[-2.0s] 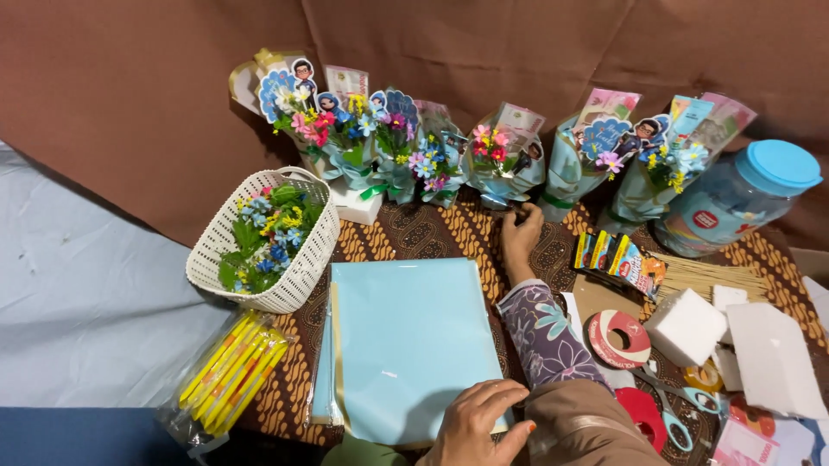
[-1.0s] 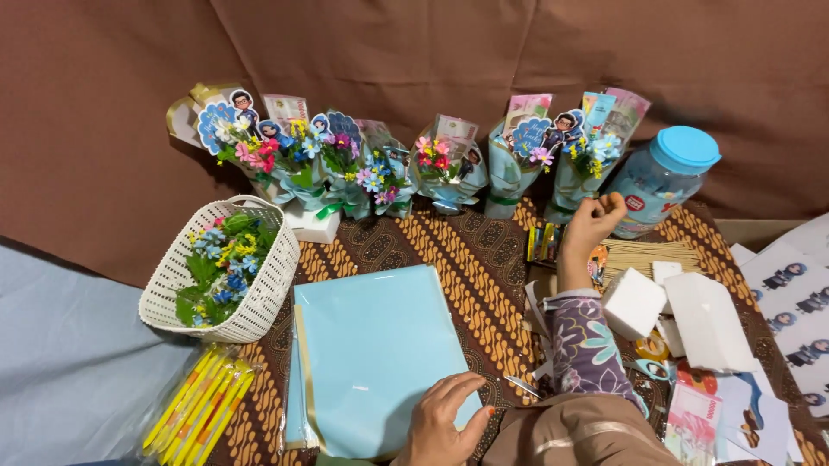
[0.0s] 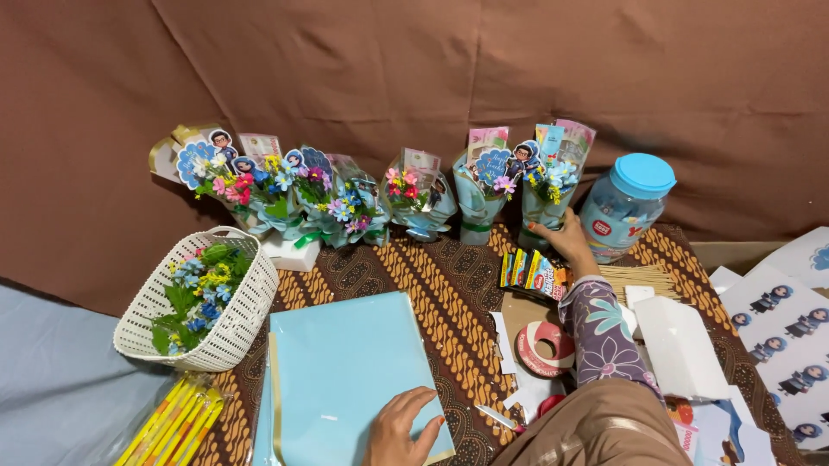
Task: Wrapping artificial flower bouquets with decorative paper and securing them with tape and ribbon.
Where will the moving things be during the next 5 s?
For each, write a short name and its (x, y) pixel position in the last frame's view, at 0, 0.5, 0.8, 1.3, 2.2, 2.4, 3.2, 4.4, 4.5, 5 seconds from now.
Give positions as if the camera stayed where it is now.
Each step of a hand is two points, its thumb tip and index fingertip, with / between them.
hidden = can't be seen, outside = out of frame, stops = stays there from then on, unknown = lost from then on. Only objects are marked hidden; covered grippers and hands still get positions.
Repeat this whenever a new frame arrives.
left hand: (435, 422)/(433, 396) (433, 420)/(433, 395) (434, 421)/(433, 396) (438, 422)/(434, 397) (439, 425)/(436, 397) (441, 422)/(440, 393) (418, 441)/(409, 413) (316, 458)/(282, 430) (303, 456)/(269, 435) (272, 461)/(259, 451)
right hand: (532, 229)/(558, 210) (540, 233)/(560, 217) (539, 237)/(556, 216) (540, 233)/(555, 215) (539, 234)/(566, 210) (544, 236)/(577, 213) (636, 433)/(634, 435) (437, 435)/(452, 411) (435, 433)/(449, 416) (440, 407)/(443, 393)

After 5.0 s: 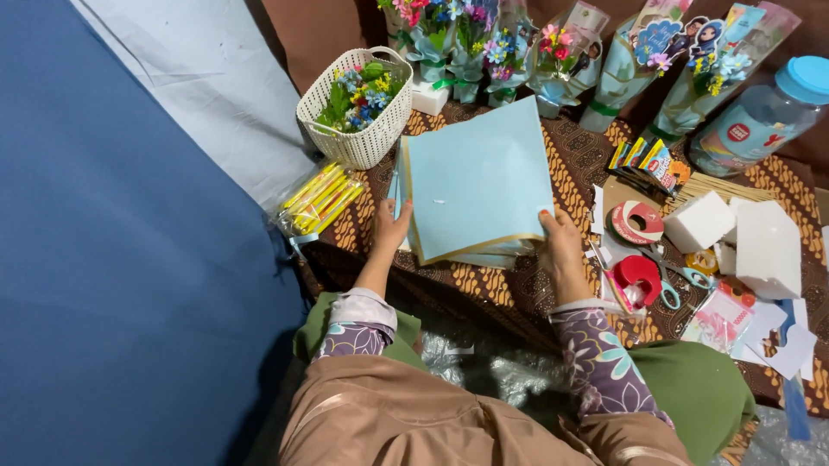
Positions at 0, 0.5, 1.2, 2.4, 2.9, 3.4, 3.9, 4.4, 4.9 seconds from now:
light blue wrapping sheet with gold border: (477, 181) (523, 211) (500, 258) (480, 210) (484, 200) (461, 206) (455, 198) stops
left hand: (409, 201)/(393, 201) (390, 226)/(393, 235) (440, 253)/(430, 255) (431, 138)/(429, 133) (468, 260)/(475, 220) (457, 262)/(470, 250) (438, 248)/(443, 239) (423, 244)/(420, 247) (417, 250)/(414, 257)
right hand: (544, 208)/(546, 205) (587, 212)/(594, 204) (547, 323)/(546, 318) (499, 290)/(490, 301) (496, 259)/(484, 270) (474, 262)/(473, 285) (501, 239)/(503, 234) (493, 226)/(503, 237) (496, 221)/(509, 228)

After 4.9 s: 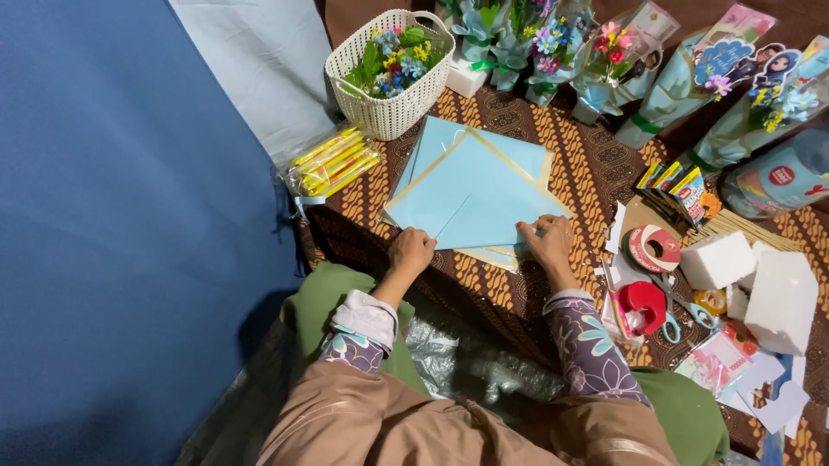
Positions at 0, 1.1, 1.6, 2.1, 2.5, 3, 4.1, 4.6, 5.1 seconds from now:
light blue wrapping sheet with gold border: (477, 195) (516, 176) (483, 195) (473, 192) (472, 186) (468, 195) stops
left hand: (432, 242)/(428, 249) (473, 233)/(442, 228) (407, 212)/(394, 201) (465, 259)/(467, 246) (452, 238)/(450, 240) (445, 232)/(439, 236) (441, 235)/(434, 235) (434, 233)/(426, 223) (435, 234)/(428, 240)
right hand: (519, 226)/(530, 235) (555, 232)/(548, 235) (536, 262)/(560, 242) (528, 256)/(523, 251) (510, 227)/(529, 205) (513, 216)/(521, 221) (508, 235)/(525, 241) (512, 236)/(520, 244) (509, 239)/(522, 248)

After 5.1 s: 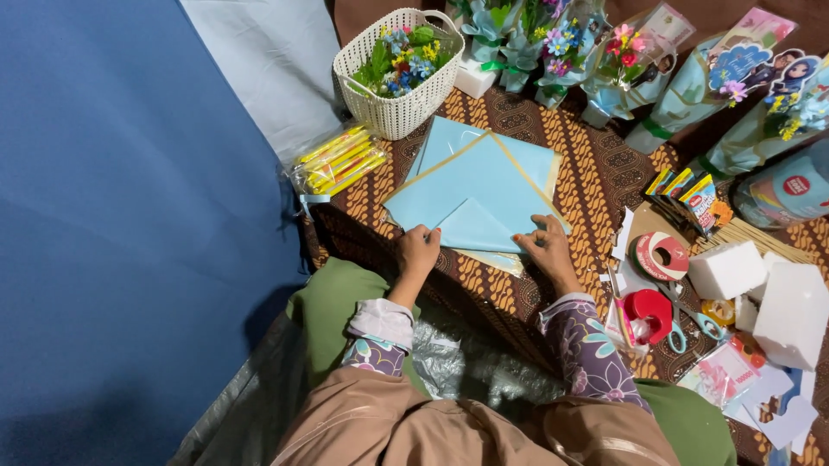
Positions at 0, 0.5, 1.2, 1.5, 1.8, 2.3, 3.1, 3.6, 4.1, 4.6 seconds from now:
left hand: (438, 232)/(432, 239) (435, 233)/(425, 232) (488, 285)/(469, 245) (489, 288)/(470, 245) (486, 287)/(470, 247) (482, 278)/(466, 239) (484, 277)/(468, 235) (458, 228)/(441, 216) (446, 219)/(438, 222) (457, 208)/(443, 207)
right hand: (513, 240)/(526, 249) (510, 243)/(527, 251) (511, 245)/(530, 253) (518, 240)/(532, 249) (511, 243)/(529, 255) (513, 247)/(526, 256) (507, 245)/(527, 253) (512, 233)/(530, 241) (519, 240)/(529, 246) (530, 228)/(542, 223)

